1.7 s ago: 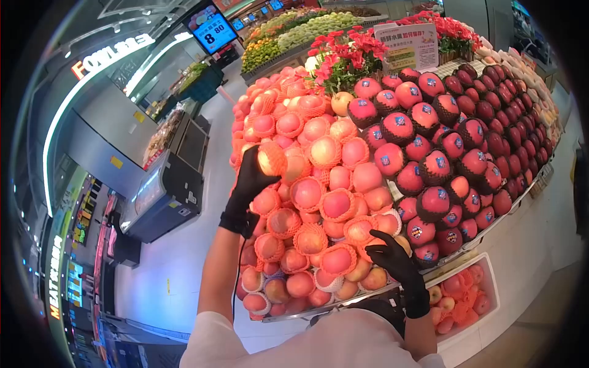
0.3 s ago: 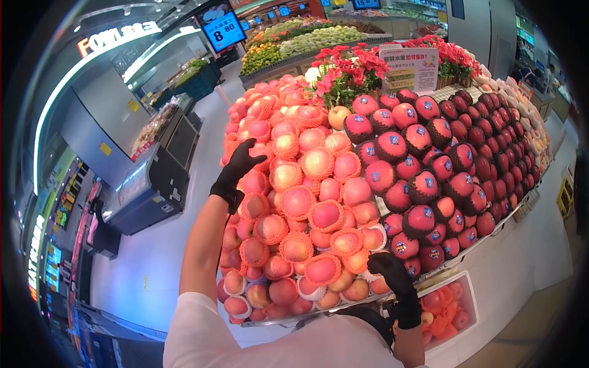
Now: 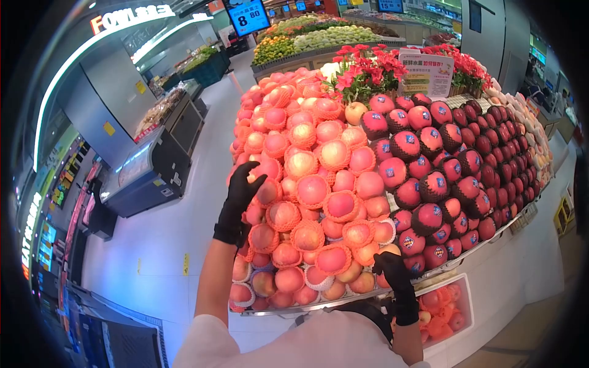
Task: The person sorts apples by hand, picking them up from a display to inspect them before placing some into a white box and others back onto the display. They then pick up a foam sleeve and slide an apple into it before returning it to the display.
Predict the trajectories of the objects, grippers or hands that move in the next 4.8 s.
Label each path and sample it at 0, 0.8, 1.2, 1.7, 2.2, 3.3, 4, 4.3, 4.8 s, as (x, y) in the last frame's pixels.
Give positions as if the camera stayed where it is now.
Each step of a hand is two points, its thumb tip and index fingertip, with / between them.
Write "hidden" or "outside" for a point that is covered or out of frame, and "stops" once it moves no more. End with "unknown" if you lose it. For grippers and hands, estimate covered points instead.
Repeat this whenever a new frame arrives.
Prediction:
red-yellow apple: hidden hidden hidden hidden hidden (411, 327) (408, 325) (403, 324) (426, 316)
left hand: (265, 178)/(258, 165) (256, 278)/(259, 280) (251, 285)/(256, 289) (251, 290)/(255, 293) (271, 300)/(269, 306) (323, 309)/(316, 319) (330, 321)/(328, 329) (331, 324)/(330, 332) (338, 326)/(339, 332)
right hand: (375, 261)/(376, 265) (360, 278)/(362, 277) (363, 294)/(363, 293) (365, 295)/(366, 302) (390, 302)/(394, 308) (416, 337)/(417, 335) (409, 328)/(413, 316) (407, 324)/(411, 316) (420, 321)/(429, 309)

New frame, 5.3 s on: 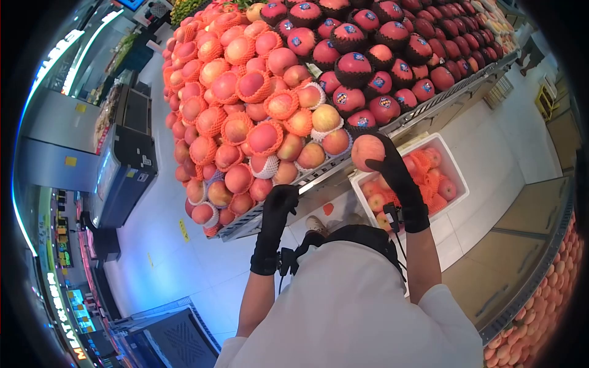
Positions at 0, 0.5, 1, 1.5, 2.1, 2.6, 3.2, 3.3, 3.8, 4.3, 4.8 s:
red-yellow apple: (367, 153) (327, 166) (310, 175) (309, 173) (313, 169) (293, 166) (290, 172) (294, 175) (286, 177) (257, 195) (246, 206)
left hand: (295, 196)/(296, 193) (329, 199)/(301, 158) (318, 194)/(298, 159) (310, 195)/(292, 161) (317, 195)/(298, 158) (308, 179)/(296, 164) (305, 188)/(282, 157) (310, 191)/(285, 158) (300, 191)/(276, 165) (278, 199)/(266, 188) (269, 204)/(257, 201)
right hand: (366, 163)/(372, 134) (327, 181)/(331, 143) (319, 192)/(320, 150) (312, 200)/(314, 155) (314, 182)/(316, 149) (312, 195)/(322, 149) (325, 200)/(328, 162) (334, 200)/(336, 166) (425, 203)/(422, 194) (430, 188)/(430, 179) (425, 166)/(424, 169)

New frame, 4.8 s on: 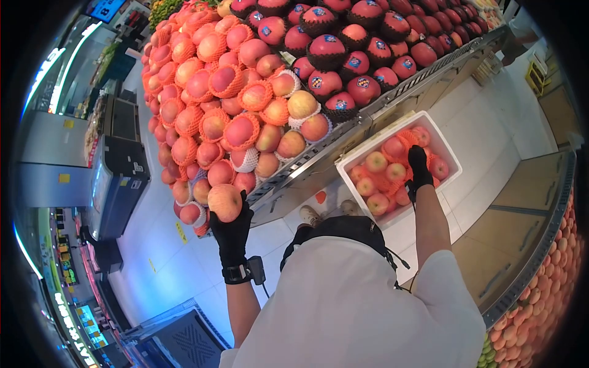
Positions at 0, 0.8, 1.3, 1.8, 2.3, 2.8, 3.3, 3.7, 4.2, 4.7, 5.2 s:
red-yellow apple: (225, 202) (230, 190) (231, 191) (223, 185) (196, 184) (180, 194) (167, 199) (182, 185) (174, 191) (168, 193) (169, 194)
orange foam net sleeve: (410, 147) (416, 142) (405, 142) (309, 127) (108, 172) (89, 205) (101, 207) (107, 210) (113, 214) stops
left hand: (247, 198)/(234, 196) (249, 192)/(240, 184) (253, 195)/(243, 188) (216, 196)/(230, 182) (199, 197)/(200, 179) (182, 205)/(182, 189) (165, 210)/(171, 192) (174, 194)/(185, 185) (170, 200)/(179, 192) (171, 198)/(169, 184) (174, 198)/(168, 188)
right hand: (413, 146)/(412, 149) (408, 155)/(410, 150) (412, 156)/(411, 152) (407, 149)/(409, 135) (354, 118)/(355, 106) (264, 126)/(260, 112) (208, 153)/(200, 139) (193, 173)/(181, 160) (184, 177)/(176, 166) (181, 180)/(171, 173) (179, 184)/(177, 177)

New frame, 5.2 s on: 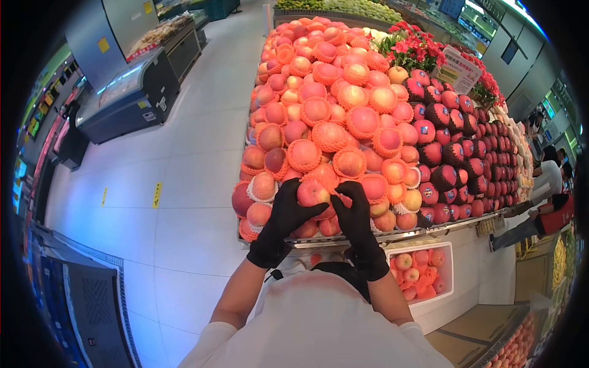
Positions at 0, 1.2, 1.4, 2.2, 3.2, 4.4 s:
red-yellow apple: (313, 195) (342, 198) (342, 194) (344, 200) (324, 197) (291, 185)
orange foam net sleeve: (326, 184) (343, 185) (344, 181) (344, 188) (324, 188) (296, 181)
left hand: (325, 207)/(311, 187) (322, 200)/(328, 178) (320, 198)/(330, 175) (334, 216)/(327, 184) (331, 222)/(315, 174) (300, 203)/(287, 172)
right hand: (334, 197)/(339, 189) (347, 206)/(353, 176) (345, 202)/(354, 174) (344, 202)/(353, 184) (339, 200)/(339, 185) (343, 206)/(339, 196)

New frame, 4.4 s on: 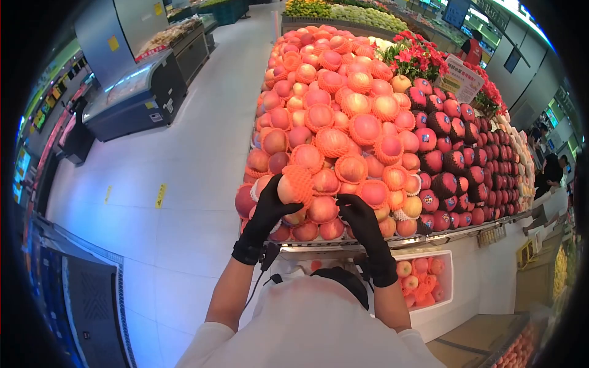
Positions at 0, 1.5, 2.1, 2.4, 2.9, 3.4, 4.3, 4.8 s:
red-yellow apple: (294, 187) (314, 222) (333, 222) (347, 215) (372, 202) (400, 190) (359, 93) (398, 74)
orange foam net sleeve: (298, 183) (314, 231) (332, 229) (341, 222) (369, 210) (405, 190) (363, 93) (402, 73)
left hand: (301, 204)/(290, 174) (321, 239)/(316, 201) (342, 236)/(333, 199) (351, 234)/(343, 195) (374, 220)/(374, 183) (414, 203)/(404, 184) (363, 111)/(354, 82) (393, 85)/(396, 64)
right hand: (343, 209)/(339, 199) (321, 232)/(316, 202) (335, 229)/(330, 206) (349, 224)/(346, 200) (378, 212)/(377, 186) (404, 204)/(406, 181) (405, 200)/(401, 189) (407, 206)/(405, 194)

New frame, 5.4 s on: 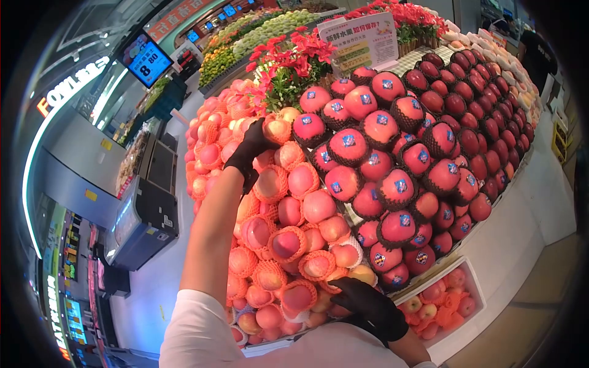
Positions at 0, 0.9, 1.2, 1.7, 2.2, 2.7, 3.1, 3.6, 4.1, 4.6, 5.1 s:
left hand: (280, 146)/(268, 118) (231, 298)/(217, 281) (241, 332)/(232, 318) (242, 350)/(233, 339) (238, 350)/(230, 340) (240, 352)/(233, 340) (243, 355)/(238, 344) (262, 355)/(257, 344) (289, 357)/(285, 345) (309, 362)/(307, 351) (322, 363)/(320, 352)
right hand: (334, 301)/(332, 285) (321, 328)/(325, 314) (308, 343)/(309, 330) (303, 347)/(306, 335) (309, 347)/(316, 336) (325, 356)/(331, 346) (329, 352)/(333, 342) (360, 351)/(360, 342) (410, 351)/(409, 342) (410, 339)/(411, 338) (417, 333)/(418, 329)

